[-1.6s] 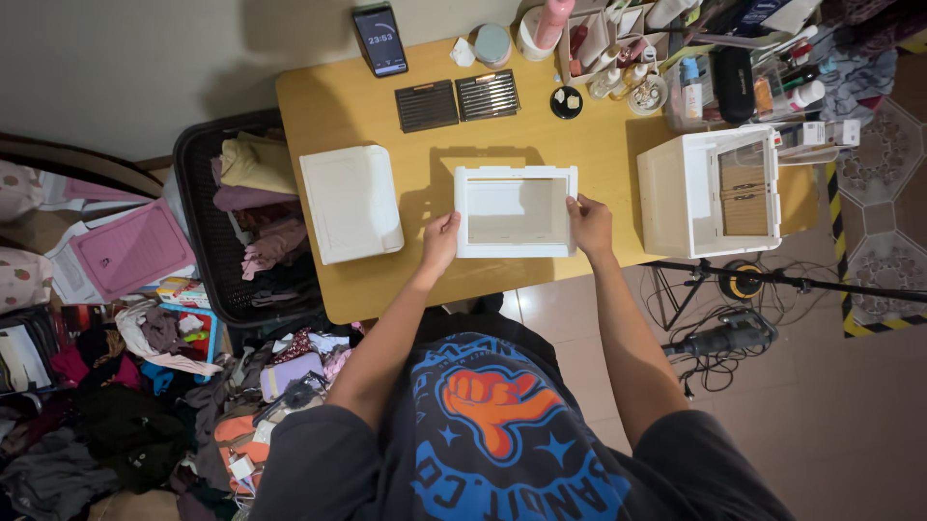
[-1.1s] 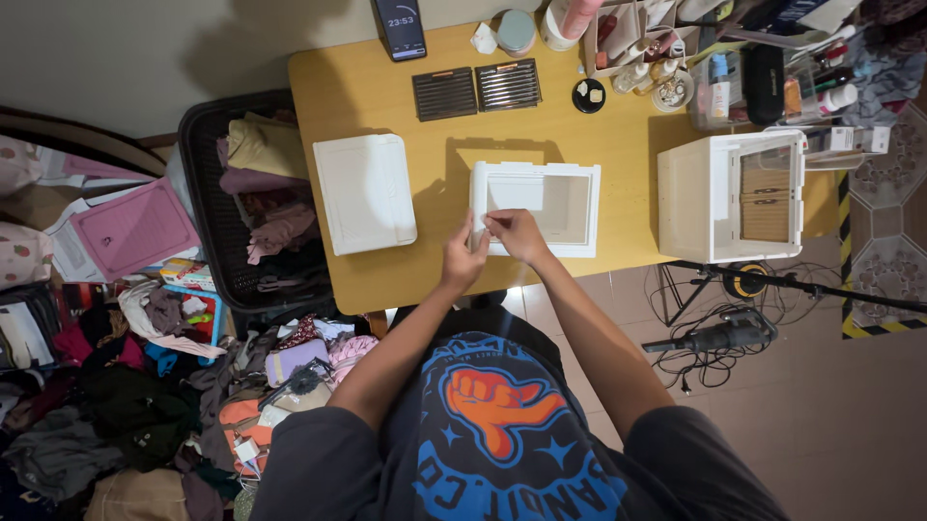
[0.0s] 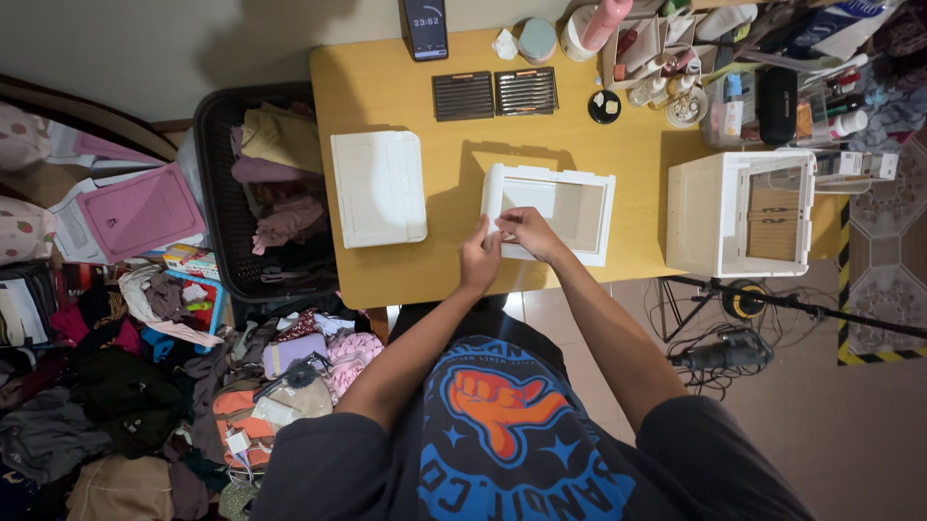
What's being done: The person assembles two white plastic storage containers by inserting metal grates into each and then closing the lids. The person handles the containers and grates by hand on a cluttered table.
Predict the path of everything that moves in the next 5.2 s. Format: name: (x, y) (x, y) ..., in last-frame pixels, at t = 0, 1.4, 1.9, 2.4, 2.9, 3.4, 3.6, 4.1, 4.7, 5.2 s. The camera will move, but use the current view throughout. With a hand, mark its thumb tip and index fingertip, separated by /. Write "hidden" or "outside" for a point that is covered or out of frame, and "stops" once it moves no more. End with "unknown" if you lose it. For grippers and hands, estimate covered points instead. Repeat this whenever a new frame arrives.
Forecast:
left hand: (497, 232)/(485, 215) (499, 235)/(486, 216) (498, 233)/(486, 220) (543, 229)/(535, 203) (615, 241)/(615, 234) (611, 239)/(612, 234) (617, 237)/(614, 239) (625, 230)/(616, 239) (618, 235)/(610, 237) (618, 233)/(606, 238)
right hand: (498, 221)/(495, 224) (490, 228)/(493, 228) (499, 224)/(498, 226) (581, 219)/(580, 219) (621, 239)/(616, 236) (620, 239)/(616, 237) stops

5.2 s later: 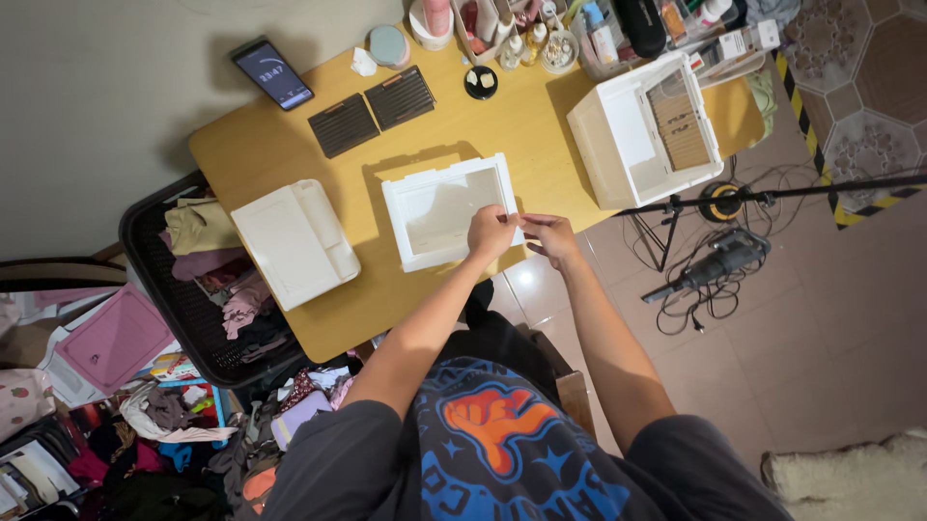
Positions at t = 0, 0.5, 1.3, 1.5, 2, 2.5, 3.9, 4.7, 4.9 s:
white plastic storage container: (450, 211) (446, 214) (438, 186) (433, 185) (434, 191) (431, 194) (424, 208) (435, 222) (432, 220)
left hand: (516, 215)/(509, 223) (375, 194)/(370, 197) (378, 204)/(388, 226) (379, 215)/(390, 206) (383, 224)/(389, 210) (385, 226)/(372, 205) (396, 251)/(422, 250) (424, 277)/(452, 276) (370, 257)/(381, 256)
right hand: (521, 222)/(520, 219) (511, 179)/(503, 184) (510, 173)/(508, 178) (505, 187)/(501, 187) (503, 200)/(500, 197) (504, 203)/(502, 184) (462, 160)/(463, 140) (407, 169)/(413, 157) (410, 157)/(415, 138)

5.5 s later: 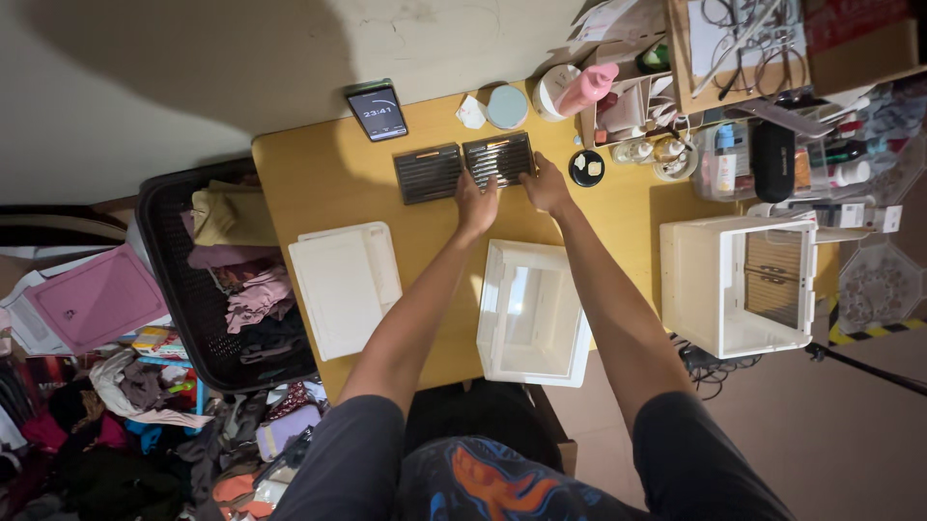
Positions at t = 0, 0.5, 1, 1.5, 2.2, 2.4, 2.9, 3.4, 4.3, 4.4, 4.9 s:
white plastic storage container: (533, 313) (533, 313) (533, 313) (533, 313) (533, 313) (533, 313) (521, 304) (525, 334) (528, 335) stops
ribbed translucent grate with handle: (498, 159) (495, 162) (522, 228) (561, 325) (535, 352) (513, 348) (524, 338) (528, 330) (526, 318) stops
left hand: (492, 176)/(476, 169) (492, 180)/(470, 170) (486, 250)/(475, 229) (520, 334)/(510, 310) (525, 320)/(527, 299) (504, 310)/(506, 294) (484, 284)/(491, 278) (476, 325)/(478, 322) (475, 306)/(485, 307) (475, 306)/(485, 307) (481, 310)/(488, 309)
right hand: (521, 174)/(534, 153) (520, 177)/(524, 166) (558, 252)/(570, 233) (584, 369)/(608, 327) (565, 368)/(559, 363) (541, 366)/(541, 352) (543, 351)/(546, 343) (549, 345)/(551, 341) (545, 332)/(546, 329) stops

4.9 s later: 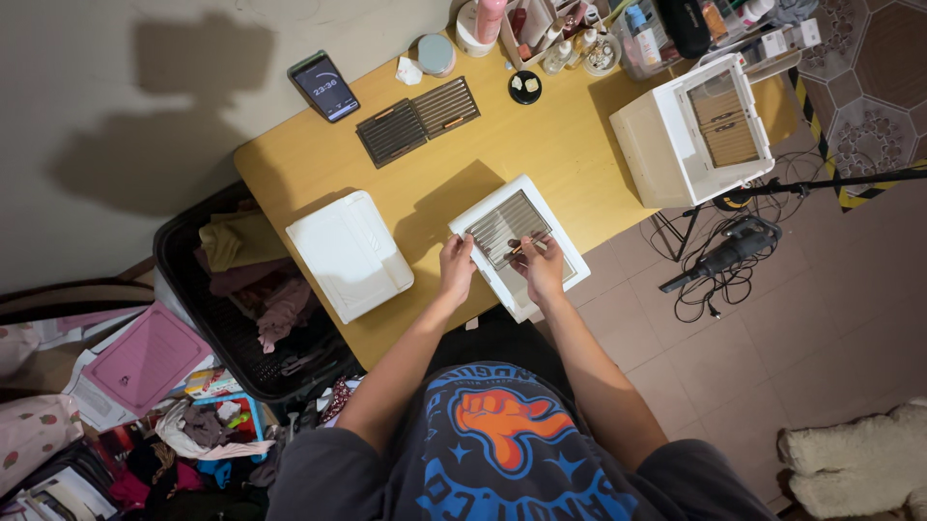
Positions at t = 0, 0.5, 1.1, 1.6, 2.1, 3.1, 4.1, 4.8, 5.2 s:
white plastic storage container: (519, 249) (523, 251) (524, 252) (523, 253) (519, 255) (511, 245) (520, 218) (519, 207) (519, 207)
ribbed translucent grate with handle: (508, 230) (512, 232) (513, 233) (512, 234) (508, 233) (511, 192) stops
ribbed translucent grate with handle: (446, 107) (446, 107) (446, 107) (446, 107) (446, 107) (446, 107) (446, 107) (455, 91) (452, 84)
left hand: (466, 235)/(475, 235) (474, 239)/(478, 242) (478, 241)/(481, 250) (478, 241)/(476, 260) (474, 242)/(476, 259) (482, 256)/(477, 254) (474, 215)/(469, 205) (476, 120)/(450, 114) (476, 119)/(459, 106)
right hand: (525, 239)/(531, 237) (514, 235)/(516, 236) (516, 235)/(517, 238) (515, 236)/(516, 242) (513, 234)/(514, 237) (548, 240)/(558, 232) (562, 206)/(577, 189) (487, 107)/(497, 88) (482, 101)/(483, 103)

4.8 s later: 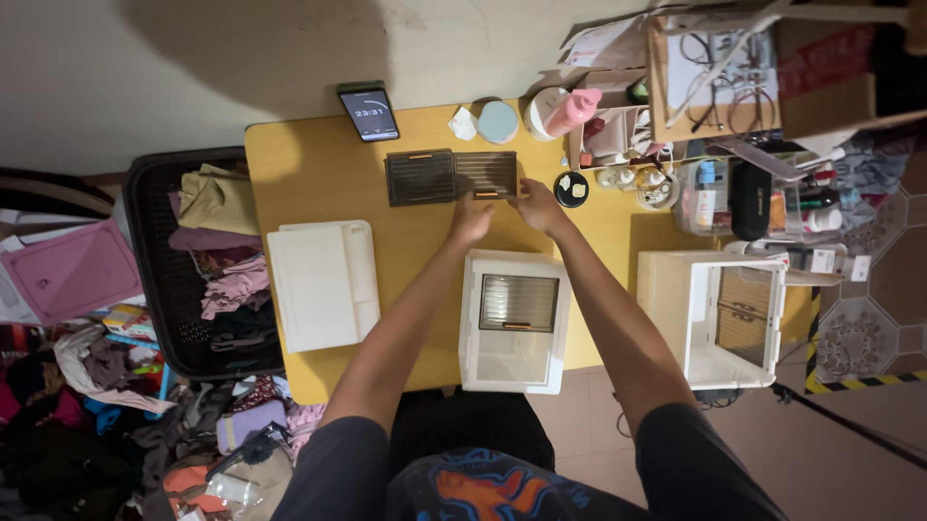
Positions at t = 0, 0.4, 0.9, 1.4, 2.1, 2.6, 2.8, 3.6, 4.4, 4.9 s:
white plastic storage container: (514, 321) (514, 321) (514, 321) (514, 321) (514, 321) (514, 321) (514, 321) (523, 304) (525, 302) (528, 313)
ribbed translucent grate with handle: (485, 175) (485, 166) (500, 167) (500, 314) (503, 371) (517, 384) (531, 389) (532, 365) (539, 393) (535, 384)
left hand: (494, 203)/(472, 185) (496, 202)/(483, 181) (496, 206)/(490, 187) (467, 286)/(460, 257) (468, 336)/(458, 311) (484, 355)/(472, 338) (500, 360)/(489, 345) (482, 345)/(484, 331) (482, 341)/(486, 334) (489, 359)/(494, 345)
right hand: (510, 198)/(525, 180) (507, 188)/(508, 188) (525, 180)/(521, 183) (539, 278)/(532, 280) (530, 360)/(533, 339) (543, 380)/(546, 360) (554, 379)/(554, 363) (557, 367)/(550, 355) (551, 369)/(544, 361) (547, 362)/(530, 347)

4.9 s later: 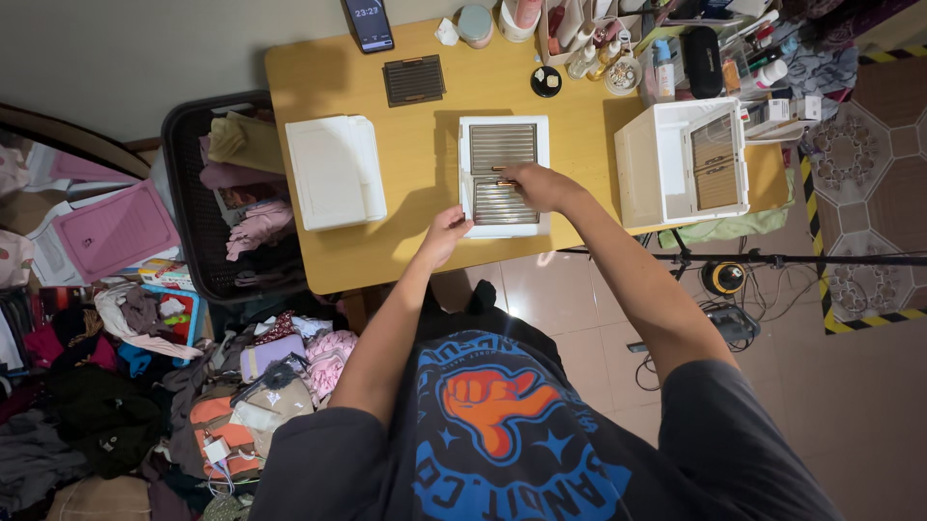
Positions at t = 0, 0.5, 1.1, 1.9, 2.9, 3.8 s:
left hand: (471, 222)/(475, 211) (480, 224)/(485, 220) (478, 226)/(483, 220) (479, 228)/(482, 222) (482, 221)/(483, 219) (470, 201)/(474, 203)
right hand: (517, 191)/(502, 181) (507, 204)/(505, 188) (507, 205)/(501, 188) (505, 207)/(503, 191) (504, 207)/(499, 178) (471, 221)/(501, 188)

